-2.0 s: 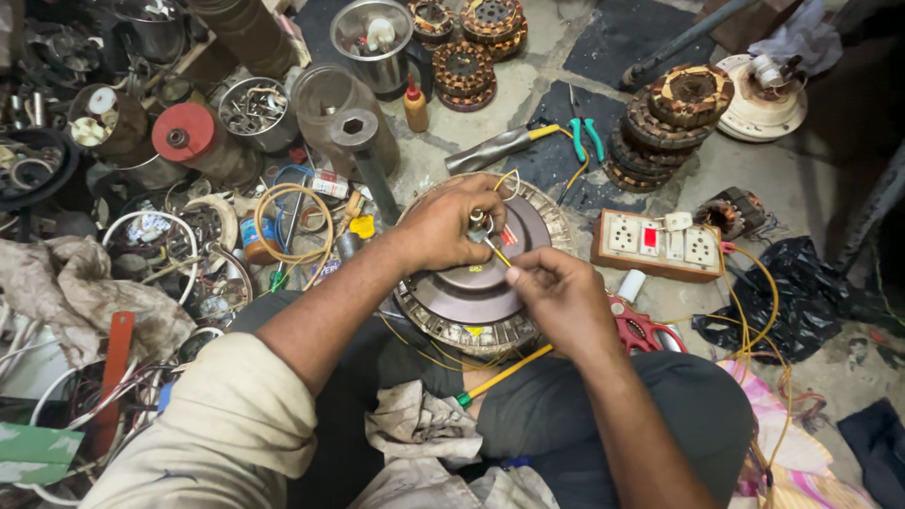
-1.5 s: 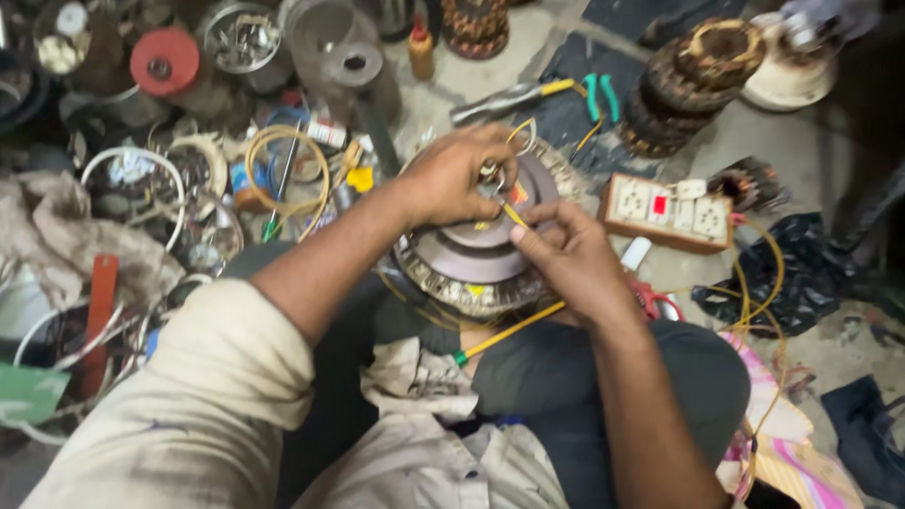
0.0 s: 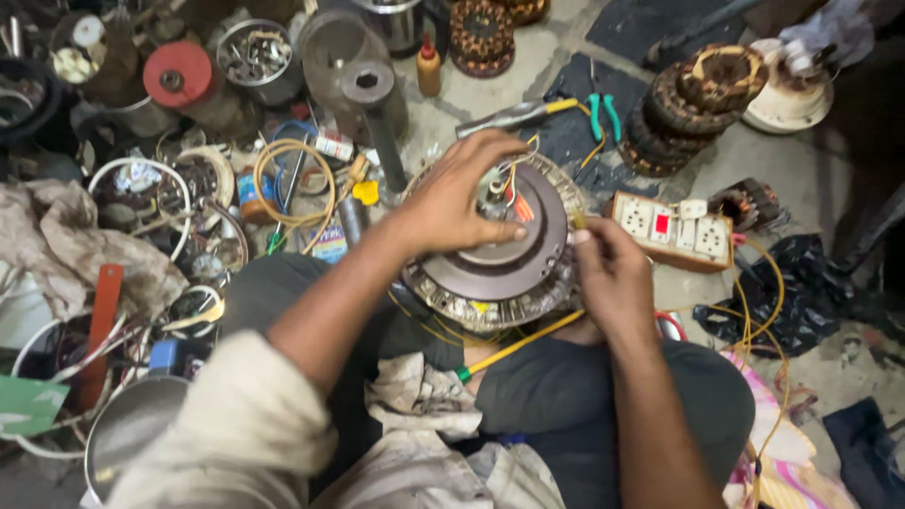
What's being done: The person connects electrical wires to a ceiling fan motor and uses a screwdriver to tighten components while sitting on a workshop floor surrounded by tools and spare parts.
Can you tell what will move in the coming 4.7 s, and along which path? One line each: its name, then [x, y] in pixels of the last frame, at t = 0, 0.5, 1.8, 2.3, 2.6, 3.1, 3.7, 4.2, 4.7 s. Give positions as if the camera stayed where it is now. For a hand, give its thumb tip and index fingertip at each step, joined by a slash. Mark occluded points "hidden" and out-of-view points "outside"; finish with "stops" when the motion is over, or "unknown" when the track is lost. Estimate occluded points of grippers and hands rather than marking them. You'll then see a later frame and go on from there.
brown ceiling fan motor with capacitor: [493, 232] [484, 224] [488, 218] [489, 216] [489, 214] [489, 216] [484, 215] [488, 216] [491, 213]
small yellow tester screwdriver: [580, 226] [544, 147] [594, 212] [584, 214] [593, 198] [571, 156] [547, 206] hidden hidden
left hand: [515, 229]/[519, 147] [504, 209]/[480, 159] [513, 202]/[495, 159] [489, 225]/[477, 197] [484, 212]/[479, 176] [505, 217]/[511, 195] [478, 231]/[483, 207] [487, 229]/[483, 220] [478, 236]/[476, 230]
right hand: [572, 237]/[573, 229] [544, 158]/[540, 121] [561, 199]/[566, 205] [540, 207]/[536, 184] [552, 188]/[545, 172] [531, 157]/[529, 142] [505, 225]/[502, 208] [505, 229]/[506, 213] [514, 234]/[506, 215]

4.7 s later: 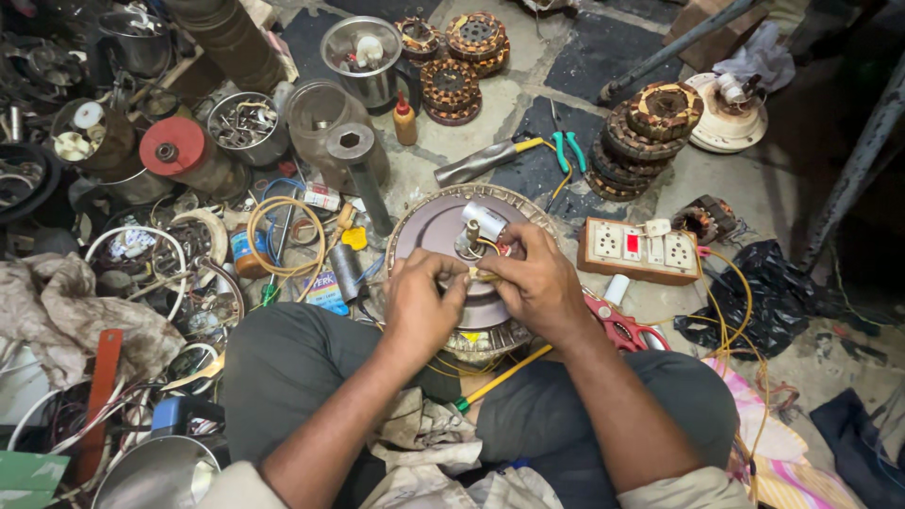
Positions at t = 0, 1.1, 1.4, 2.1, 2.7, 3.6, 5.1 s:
brown ceiling fan motor with capacitor: [470, 260] [478, 263] [472, 263] [475, 261] [472, 263] [462, 260] [457, 242]
small yellow tester screwdriver: hidden [534, 267] [516, 268] [512, 268] [502, 271] [496, 215] [492, 202]
left hand: [460, 283]/[458, 277] [471, 261]/[480, 211] [476, 253]/[477, 211] [462, 253]/[479, 205] [459, 256]/[478, 208] [459, 186]/[453, 191] [458, 166]/[458, 177]
right hand: [493, 277]/[483, 262] [499, 266]/[497, 252] [493, 271]/[490, 255] [494, 263]/[495, 248] [484, 263]/[491, 253] [479, 219]/[481, 211] [479, 204]/[478, 192]

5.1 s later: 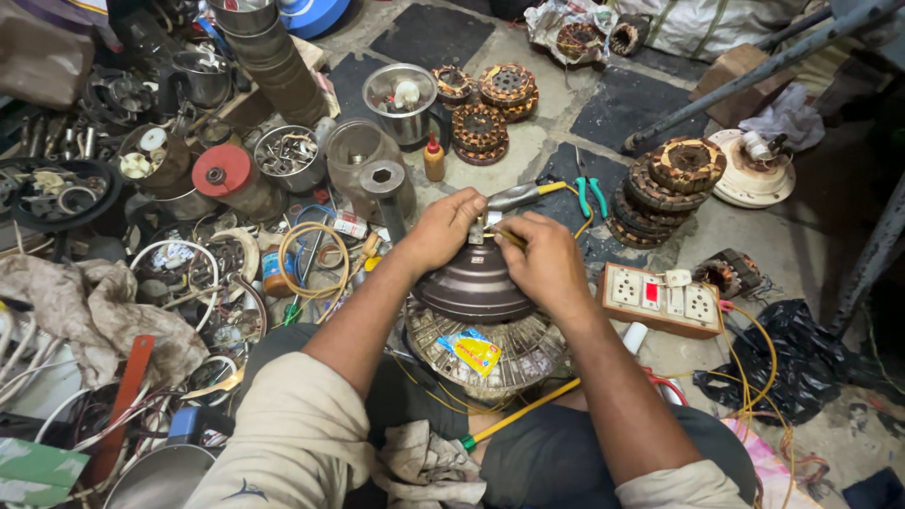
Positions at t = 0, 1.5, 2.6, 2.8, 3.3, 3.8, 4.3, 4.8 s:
small yellow tester screwdriver: [512, 238] [520, 265] [502, 251] [500, 251] [539, 240] [513, 233] stops
right hand: [499, 239]/[499, 228] [518, 274]/[517, 252] [503, 259]/[513, 258] [502, 257]/[515, 257] [524, 245]/[538, 232] [498, 239]/[493, 222] [495, 233]/[496, 217] [498, 233]/[499, 216]

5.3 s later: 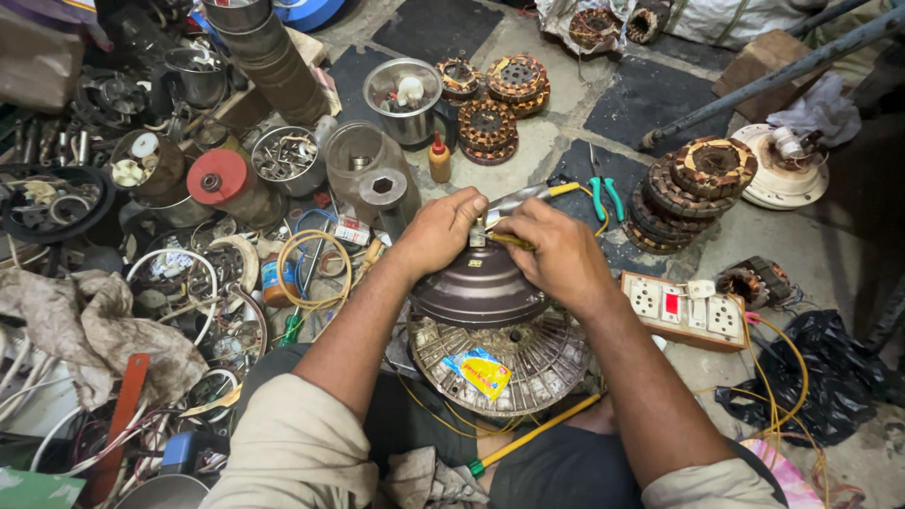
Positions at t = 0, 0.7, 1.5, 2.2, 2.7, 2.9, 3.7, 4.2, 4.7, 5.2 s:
brown ceiling fan motor with capacitor: [478, 279] [478, 278] [476, 281] [498, 308] [503, 309] [502, 309] [501, 296] stops
small yellow tester screwdriver: [512, 240] [512, 240] [509, 237] [536, 238] [547, 253] [547, 258] [536, 338] [533, 333] [527, 307] [525, 308]
left hand: [482, 200]/[478, 211] [482, 201]/[477, 211] [481, 207]/[478, 213] [492, 244]/[487, 242] [510, 312]/[535, 240] [501, 316]/[543, 261] [500, 298]/[523, 249] [499, 298]/[523, 251] [499, 298]/[518, 251] [498, 299]/[515, 251]
right hand: [508, 249]/[499, 229] [500, 246]/[503, 229] [494, 242]/[500, 223] [504, 267]/[516, 234] [515, 279]/[521, 242] [513, 283]/[523, 239] [527, 338]/[531, 309] [526, 334]/[528, 308] [524, 314]/[525, 304] [524, 314]/[527, 307]

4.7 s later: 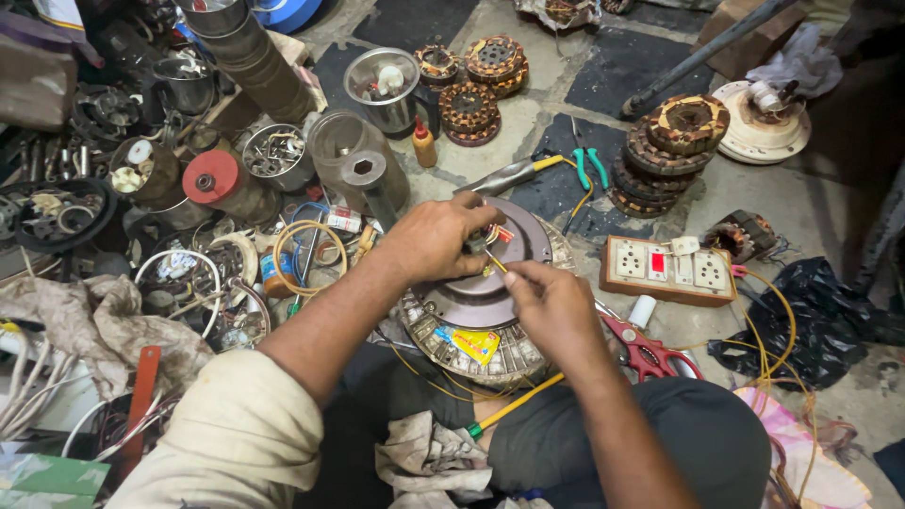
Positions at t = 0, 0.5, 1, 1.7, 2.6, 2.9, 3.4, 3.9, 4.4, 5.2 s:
small yellow tester screwdriver: [506, 271] [505, 273] [516, 291] [511, 293] [514, 290] [506, 273] [503, 273] [510, 276] [506, 277] [514, 284]
right hand: [503, 278]/[505, 270] [504, 278]/[508, 272] [508, 291]/[511, 270] [505, 300]/[502, 272] [503, 289]/[506, 269] [511, 279]/[510, 266] stops

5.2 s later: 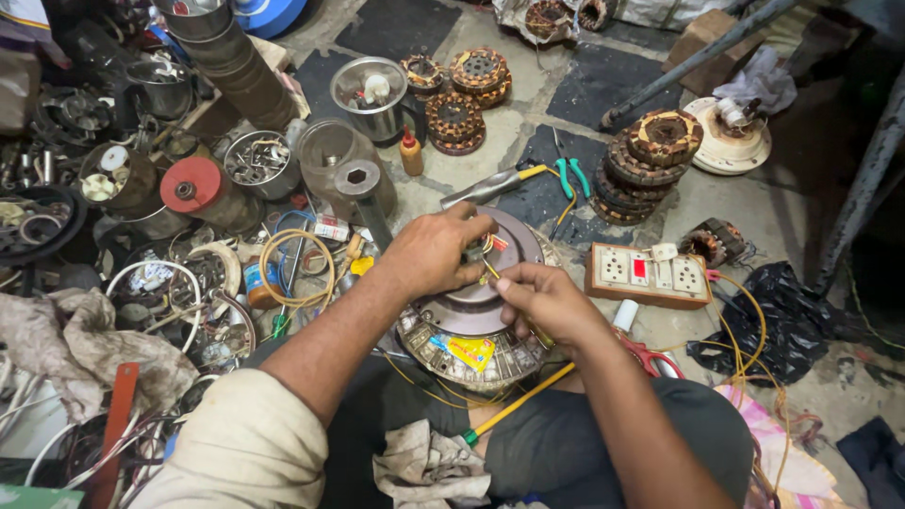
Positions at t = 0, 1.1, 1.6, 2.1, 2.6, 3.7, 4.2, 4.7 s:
small yellow tester screwdriver: [509, 290] [522, 233] [524, 254] [549, 293] [545, 311] [572, 293] [569, 291] [566, 285]
left hand: [478, 275]/[487, 234] [486, 257]/[465, 216] [483, 240]/[470, 226] [502, 291]/[513, 277] [501, 300]/[511, 279] [497, 298]/[497, 284] [498, 300]/[497, 286] [490, 254]/[482, 221]
right hand: [500, 286]/[494, 290] [501, 244]/[494, 207] [502, 261]/[513, 251] [526, 288]/[535, 289] [526, 313]/[539, 288] [530, 293]/[522, 286] [522, 295]/[523, 293] [529, 280]/[532, 283]

